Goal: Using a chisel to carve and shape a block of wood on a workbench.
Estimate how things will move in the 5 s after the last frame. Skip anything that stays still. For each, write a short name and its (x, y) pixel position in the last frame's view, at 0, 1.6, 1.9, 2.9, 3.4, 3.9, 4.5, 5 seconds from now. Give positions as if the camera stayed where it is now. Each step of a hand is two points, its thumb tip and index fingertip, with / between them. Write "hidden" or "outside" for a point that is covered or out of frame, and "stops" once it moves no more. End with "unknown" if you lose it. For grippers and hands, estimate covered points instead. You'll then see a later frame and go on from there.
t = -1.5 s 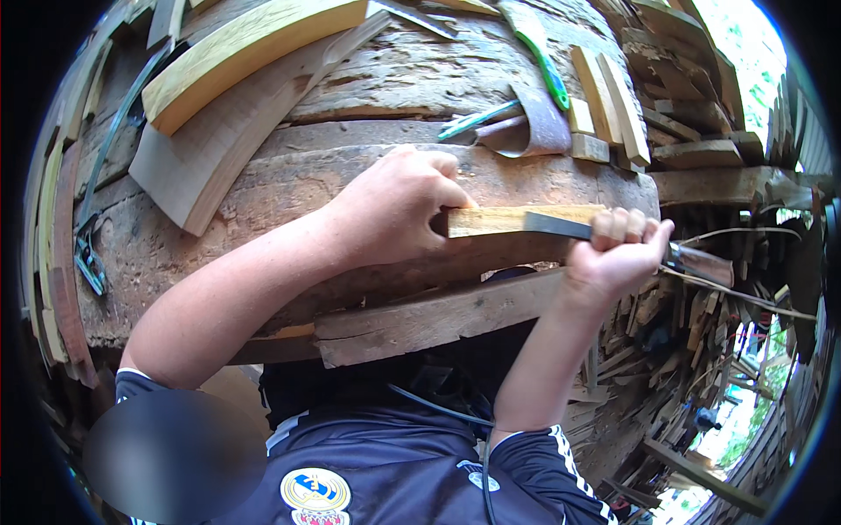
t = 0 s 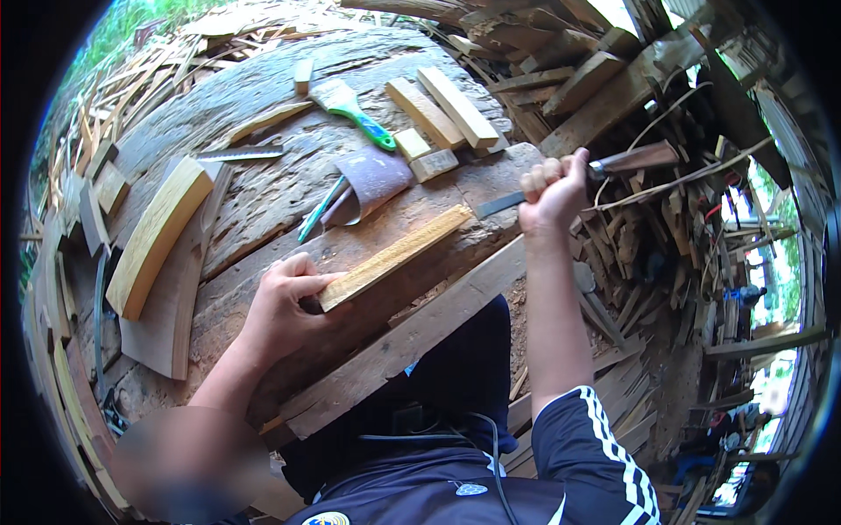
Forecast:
wooden-handled chisel: (576, 175) (558, 187) (538, 183) (517, 195) (532, 194) (535, 206) (487, 210) (489, 219)
right hand: (586, 151)/(565, 177) (559, 158)/(537, 185) (545, 158)/(524, 188) (528, 165)/(502, 198) (544, 166)/(518, 202) (549, 175)/(520, 205) (509, 170)/(477, 213) (508, 178)/(482, 221)

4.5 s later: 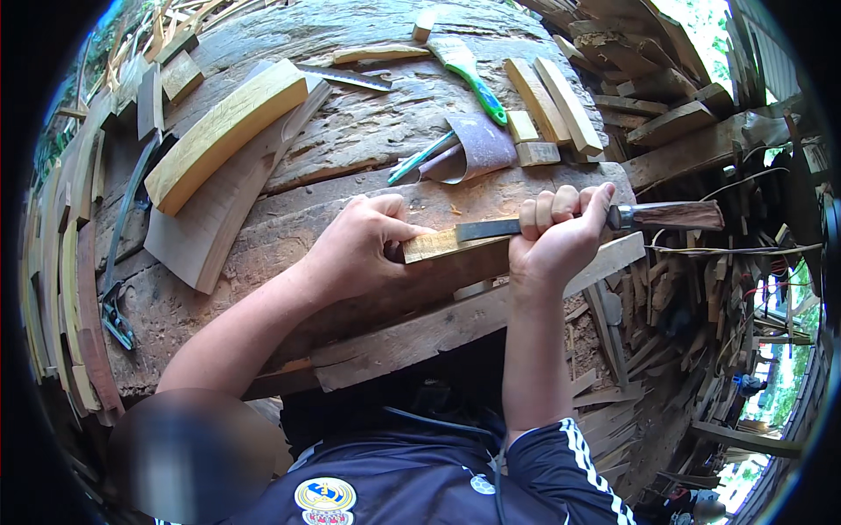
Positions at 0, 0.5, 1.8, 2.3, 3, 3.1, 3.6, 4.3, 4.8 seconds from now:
wooden-handled chisel: (591, 218) (591, 226) (508, 82) (500, 74) (476, 74) (503, 72) (526, 75) (552, 73) (537, 76)
slim curved yellow wood block: (481, 236) (483, 236) (400, 113) (402, 120) (401, 123) (404, 117) (408, 117) stops
left hand: (420, 269)/(434, 235) (418, 265)/(434, 236) (361, 158)/(337, 149) (363, 169)/(343, 155) (368, 167)/(345, 155) (369, 167)/(345, 155) (367, 165)/(348, 153) stops
right hand: (621, 188)/(584, 217) (618, 196)/(586, 226) (400, 101)/(416, 92) (434, 92)/(438, 97) (404, 96)/(412, 104) (434, 86)/(438, 93) (454, 84)/(454, 87) (479, 74)/(474, 81) (456, 81)/(457, 89)

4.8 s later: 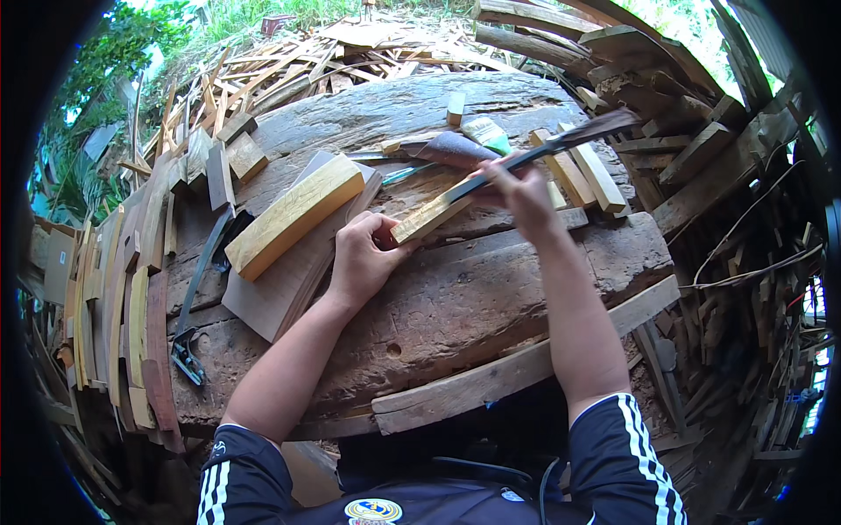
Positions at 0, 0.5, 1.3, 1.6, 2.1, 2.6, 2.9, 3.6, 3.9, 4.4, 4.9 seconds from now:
wooden-handled chisel: (544, 148) (507, 157) (493, 157) (592, 149) (581, 149) (544, 141) (560, 149) (605, 152) (565, 147) (567, 144) (588, 153)
left hand: (410, 246)/(396, 232) (410, 245)/(391, 238) (410, 245)/(391, 235) (407, 242)/(394, 227) (396, 237)/(389, 218) (392, 240)/(384, 219) (398, 237)/(390, 217) (398, 238)/(389, 218) (392, 239)/(385, 220) (400, 240)/(392, 221) (414, 245)/(405, 226)
right hand: (477, 167)/(480, 173) (451, 179)/(457, 183) (432, 188)/(442, 192) (532, 149)/(536, 153) (520, 157)/(522, 157) (491, 159)/(496, 165) (503, 162)/(501, 164) (547, 149)/(550, 153) (511, 155)/(514, 156) (509, 156)/(512, 160) (524, 155)/(524, 157)

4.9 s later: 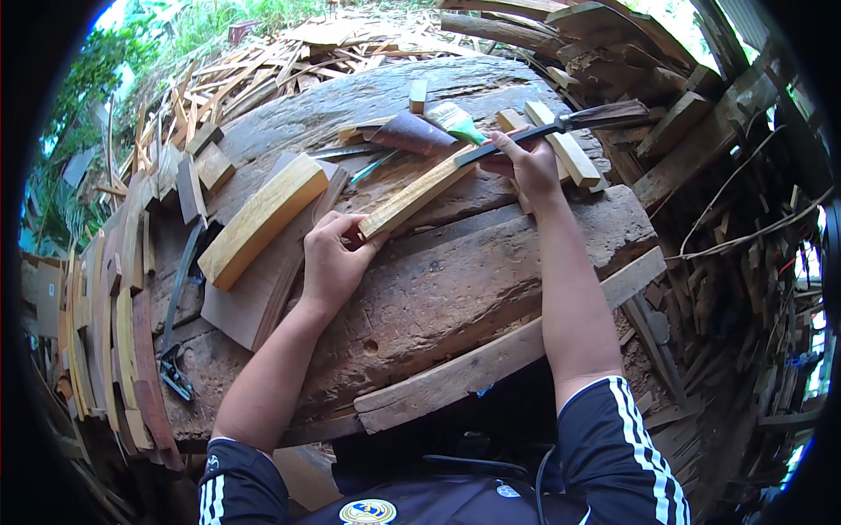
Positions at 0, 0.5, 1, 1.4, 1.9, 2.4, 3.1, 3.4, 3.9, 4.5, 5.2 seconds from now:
wooden-handled chisel: (553, 127) (497, 132) (452, 139) (455, 146) (542, 128) (532, 129) (541, 128) (554, 120) (556, 125) (474, 125) (552, 127)
slim curved yellow wood block: (418, 192) (412, 198) (410, 197) (414, 199) (437, 212) (393, 184) (411, 198) (410, 199) (412, 197) (412, 202) (409, 196)
left hand: (380, 238)/(370, 220) (380, 238)/(368, 224) (381, 241)/(369, 229) (386, 245)/(372, 229) (385, 271)/(403, 225) (368, 237)/(350, 204) (365, 238)/(354, 211) (370, 241)/(355, 214) (374, 244)/(358, 217) (373, 247)/(357, 219) (370, 241)/(357, 212)
right hand: (486, 135)/(487, 137) (445, 152)/(450, 157) (407, 173)/(417, 173) (409, 175)/(418, 177) (508, 120)/(505, 121) (493, 125)/(493, 127) (492, 144)/(499, 145) (496, 141)/(501, 142) (494, 142)/(497, 144) (424, 165)/(430, 166) (494, 136)/(498, 136)

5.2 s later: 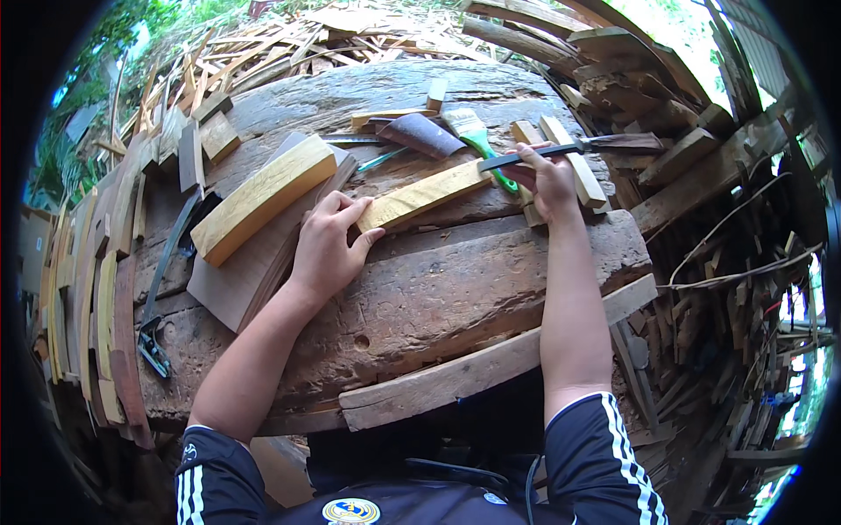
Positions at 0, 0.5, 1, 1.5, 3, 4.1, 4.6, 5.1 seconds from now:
wooden-handled chisel: (573, 147) (519, 143) (464, 146) (480, 153) (578, 138) (577, 145) stops
left hand: (378, 233)/(369, 202) (389, 233)/(370, 191) (392, 240)/(371, 189) (380, 232)/(378, 183) (363, 223)/(362, 196) (365, 222)/(361, 198) unknown
right hand: (515, 147)/(518, 148) (462, 158)/(468, 162) (414, 179)/(425, 183) (432, 170)/(437, 173) (527, 142)/(538, 144) (534, 143)/(546, 145) (540, 142)/(551, 145) (534, 144)/(545, 145)

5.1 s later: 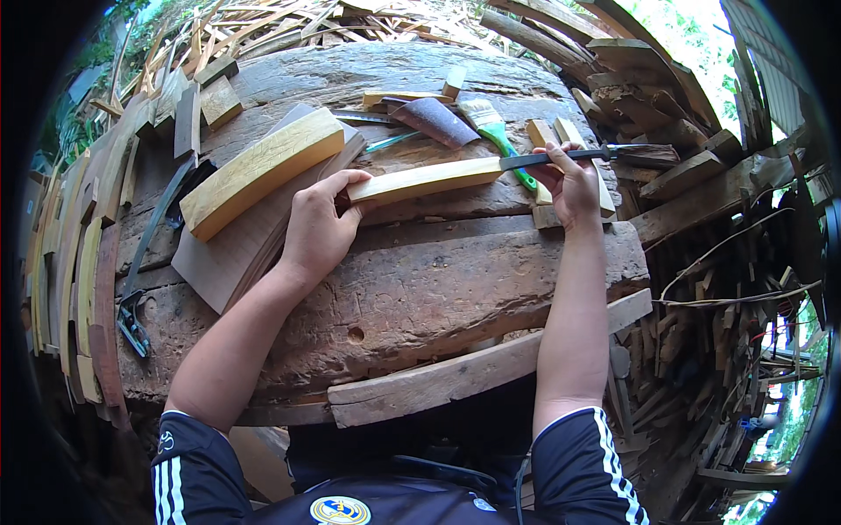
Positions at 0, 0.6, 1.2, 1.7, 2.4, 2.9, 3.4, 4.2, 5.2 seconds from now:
wooden-handled chisel: (594, 154) (596, 156) (556, 134) (540, 136) (568, 146) (581, 151) (541, 140) (535, 144) (603, 154)
slim curved yellow wood block: (426, 180) (429, 179) (427, 180) (428, 181) (438, 179) (436, 179) (438, 180) (444, 180) (433, 177)
left hand: (365, 205)/(367, 178) (366, 204)/(367, 175) (368, 206)/(369, 179) (373, 210)/(372, 183) (385, 210)/(382, 181) (386, 210)/(383, 182) (388, 212)/(384, 181) (392, 212)/(379, 164) (387, 214)/(376, 173)
right hand: (552, 146)/(563, 147) (551, 145)/(563, 148) (503, 141)/(514, 144) (484, 140)/(498, 144) (507, 141)/(517, 146) (530, 141)/(538, 144) (489, 139)/(498, 144) (470, 145)/(482, 148) (548, 139)/(558, 144)

